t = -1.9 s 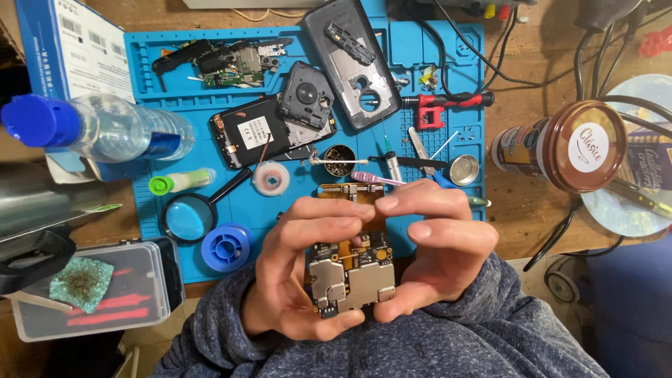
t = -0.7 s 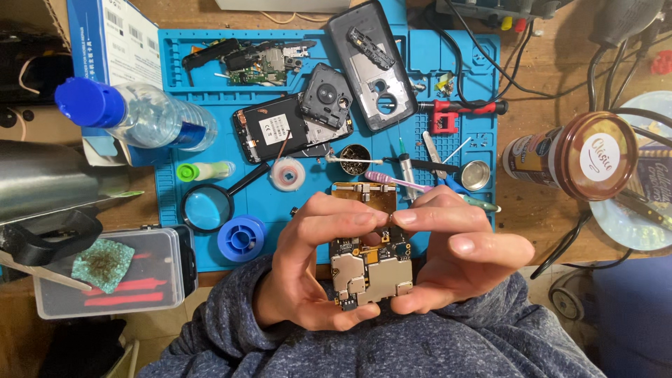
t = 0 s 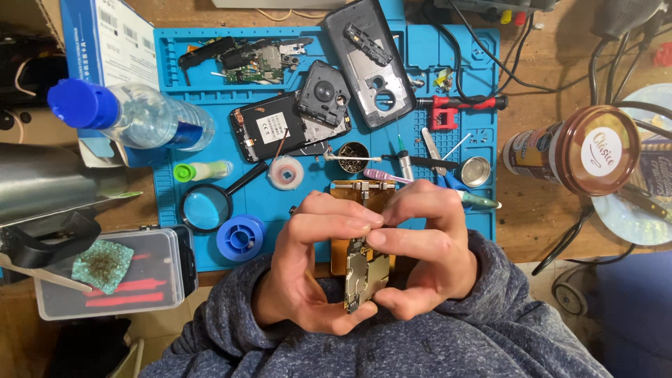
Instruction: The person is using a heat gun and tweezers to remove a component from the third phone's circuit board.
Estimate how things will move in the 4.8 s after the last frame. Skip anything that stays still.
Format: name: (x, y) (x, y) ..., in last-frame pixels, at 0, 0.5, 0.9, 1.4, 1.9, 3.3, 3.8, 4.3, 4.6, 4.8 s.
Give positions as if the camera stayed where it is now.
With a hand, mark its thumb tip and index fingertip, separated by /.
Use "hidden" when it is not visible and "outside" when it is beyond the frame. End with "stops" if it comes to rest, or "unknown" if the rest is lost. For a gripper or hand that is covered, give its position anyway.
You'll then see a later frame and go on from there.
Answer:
black phone circuit board with metal shields: (366, 272) (368, 267) (371, 266) (375, 272) (375, 274) (366, 274) (358, 243) (357, 234) stops
left hand: (374, 309)/(358, 237) (367, 310)/(360, 231) (365, 307)/(354, 233) (370, 318)/(349, 238) (371, 325)/(347, 237) (365, 317)/(338, 241) (363, 288)/(329, 213) (361, 277)/(331, 202) stops
right hand: (386, 304)/(377, 245) (385, 305)/(410, 246) (388, 312)/(463, 262) (394, 327)/(474, 262) (395, 331)/(474, 255) (389, 320)/(454, 261) (390, 290)/(408, 237) (390, 277)/(405, 232) (389, 276)/(425, 230) (390, 279)/(445, 226)

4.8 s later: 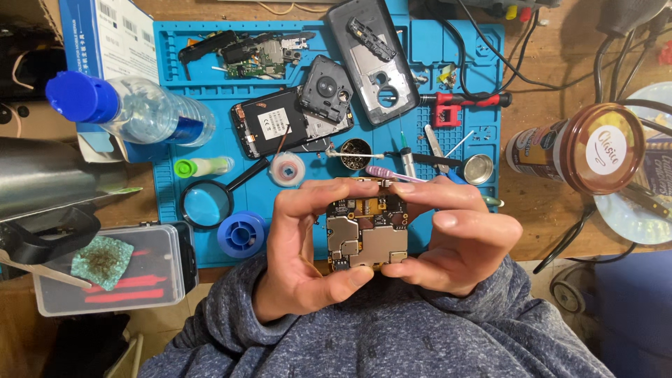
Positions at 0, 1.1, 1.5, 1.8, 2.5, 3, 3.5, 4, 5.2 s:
left hand: (365, 274)/(338, 201) (368, 294)/(337, 210) (365, 278)/(341, 201) (366, 278)/(344, 203) (390, 238)/(373, 200) (381, 271)/(351, 208) (379, 278)/(348, 214) (375, 278)/(342, 215) (375, 273)/(337, 212)
right hand: (393, 278)/(449, 226) (392, 291)/(459, 226) (388, 276)/(466, 229) (391, 281)/(476, 234) (392, 249)/(386, 230) (405, 247)/(407, 255) (403, 255)/(407, 259) (399, 263)/(407, 229) (397, 259)/(392, 260)

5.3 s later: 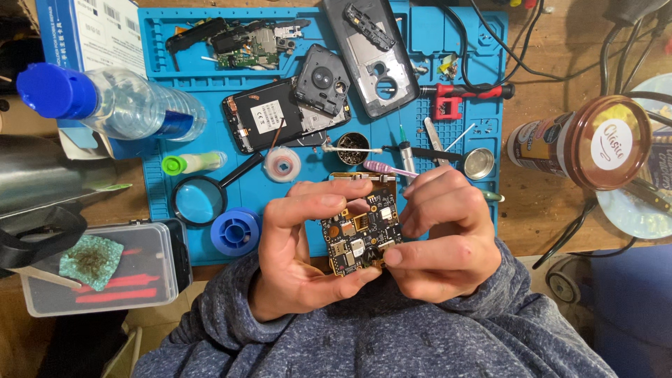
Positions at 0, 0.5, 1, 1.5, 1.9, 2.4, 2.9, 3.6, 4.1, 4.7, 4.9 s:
left hand: (374, 278)/(334, 212) (371, 284)/(334, 209) (368, 288)/(334, 210) (369, 286)/(333, 211) (368, 285)/(331, 213) (370, 281)/(332, 213) (382, 275)/(347, 229) (385, 273)/(353, 229) (380, 277)/(348, 221) (379, 286)/(352, 215) (383, 284)/(354, 220)
right hand: (396, 264)/(394, 263) (393, 277)/(394, 262) (393, 281)/(399, 261) (395, 283)/(398, 265) (392, 281)/(396, 266) (389, 280)/(396, 265) (392, 274)/(397, 261) (389, 267)/(392, 254) (391, 264)/(402, 261) (405, 305)/(384, 260) (404, 305)/(385, 261)

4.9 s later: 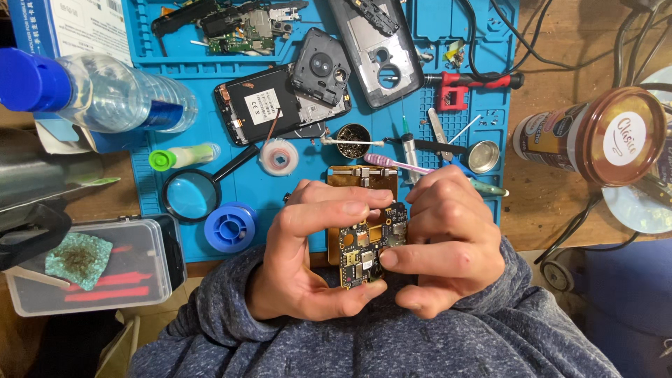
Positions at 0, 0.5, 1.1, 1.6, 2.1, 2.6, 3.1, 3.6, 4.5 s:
black phone circuit board with metal shields: (371, 247) (372, 250) (371, 248) (370, 250) (373, 245) (372, 246) (370, 242) (374, 231) (366, 250)
left hand: (387, 286)/(357, 220) (386, 292)/(361, 222) (388, 289)/(358, 222) (386, 292)/(356, 224) (386, 289)/(356, 220) (373, 297)/(355, 212) (377, 286)/(351, 211) (386, 261)/(358, 235) (371, 307)/(357, 188)
right hand: (409, 309)/(389, 262) (398, 308)/(389, 264) (396, 305)/(387, 257) (395, 309)/(386, 260) (392, 303)/(386, 258) (391, 303)/(423, 231) (389, 292)/(402, 249) (393, 241)/(401, 226) (495, 223)/(503, 199)

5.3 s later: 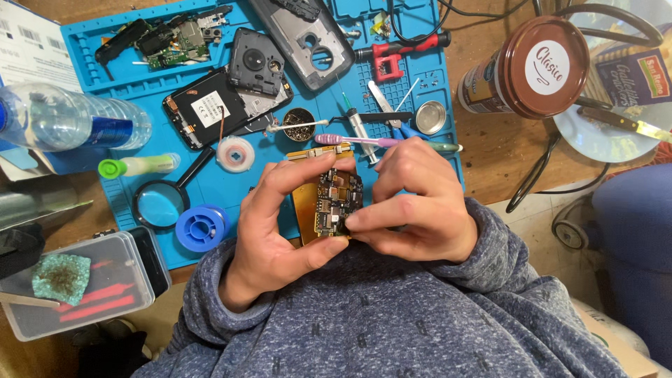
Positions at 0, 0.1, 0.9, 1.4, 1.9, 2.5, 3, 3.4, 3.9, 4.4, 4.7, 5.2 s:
black phone circuit board with metal shields: (338, 204) (337, 204) (297, 185) (290, 203) (270, 196) (281, 182) (291, 181) (289, 182) (289, 183) (289, 182) (289, 183) (290, 198)
syringe with green needle tip: (360, 132) (360, 132) (360, 132) (357, 137) (374, 112) (406, 147) (399, 159) (393, 161) (392, 162) (392, 164) (402, 150) (416, 95)
pink and white toothbrush: (386, 143) (386, 143) (386, 143) (335, 147) (353, 142) (361, 133) stops
left hand: (347, 244)/(328, 169) (344, 244)/(325, 167) (309, 225)/(264, 165) (301, 248)/(257, 186) (286, 240)/(229, 176) (288, 223)/(253, 157) (298, 223)/(263, 160) (298, 225)/(262, 161) (298, 226)/(262, 163) (298, 227)/(262, 164) (298, 228)/(262, 164) (305, 239)/(260, 177)
right hand: (358, 234)/(353, 225) (362, 236)/(354, 230) (360, 134)/(392, 145) (352, 133)/(371, 136) (359, 110)/(368, 113) (424, 151)/(438, 132) (413, 153)/(436, 136) (403, 158)/(428, 140) (402, 157)/(427, 140) (404, 157)/(428, 142) (424, 144)/(439, 132) (425, 141)/(452, 114)

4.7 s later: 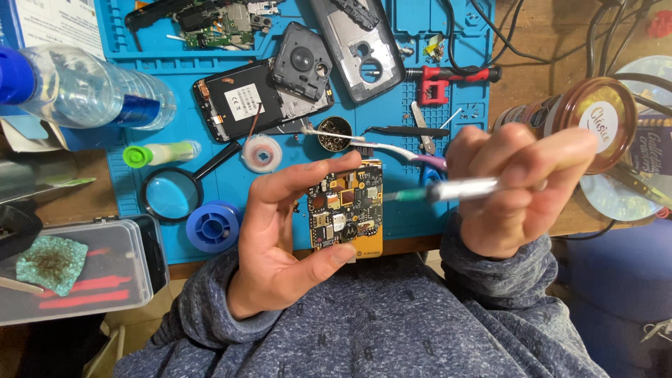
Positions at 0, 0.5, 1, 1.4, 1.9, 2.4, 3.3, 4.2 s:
black phone circuit board with metal shields: (345, 206) (348, 223) (364, 254) (332, 222) (328, 221) (377, 228) (369, 209) (358, 208)
syringe with green needle tip: (465, 189) (497, 139) (396, 172) (420, 159) (441, 156) (480, 150) (481, 154) (371, 196)
left hand: (347, 254)/(321, 180) (356, 269)/(321, 196) (369, 298)/(374, 204) (327, 268)/(320, 179) (331, 269)/(291, 198) (399, 260)/(374, 218) (368, 238)/(377, 196) (368, 261)/(372, 232)
right hand: (514, 198)/(523, 185) (516, 195)/(546, 170) (436, 220)/(440, 187) (443, 218)/(466, 199) (445, 219)/(483, 197) (500, 206)/(533, 188) (513, 209)/(541, 186) (376, 256)/(407, 233)

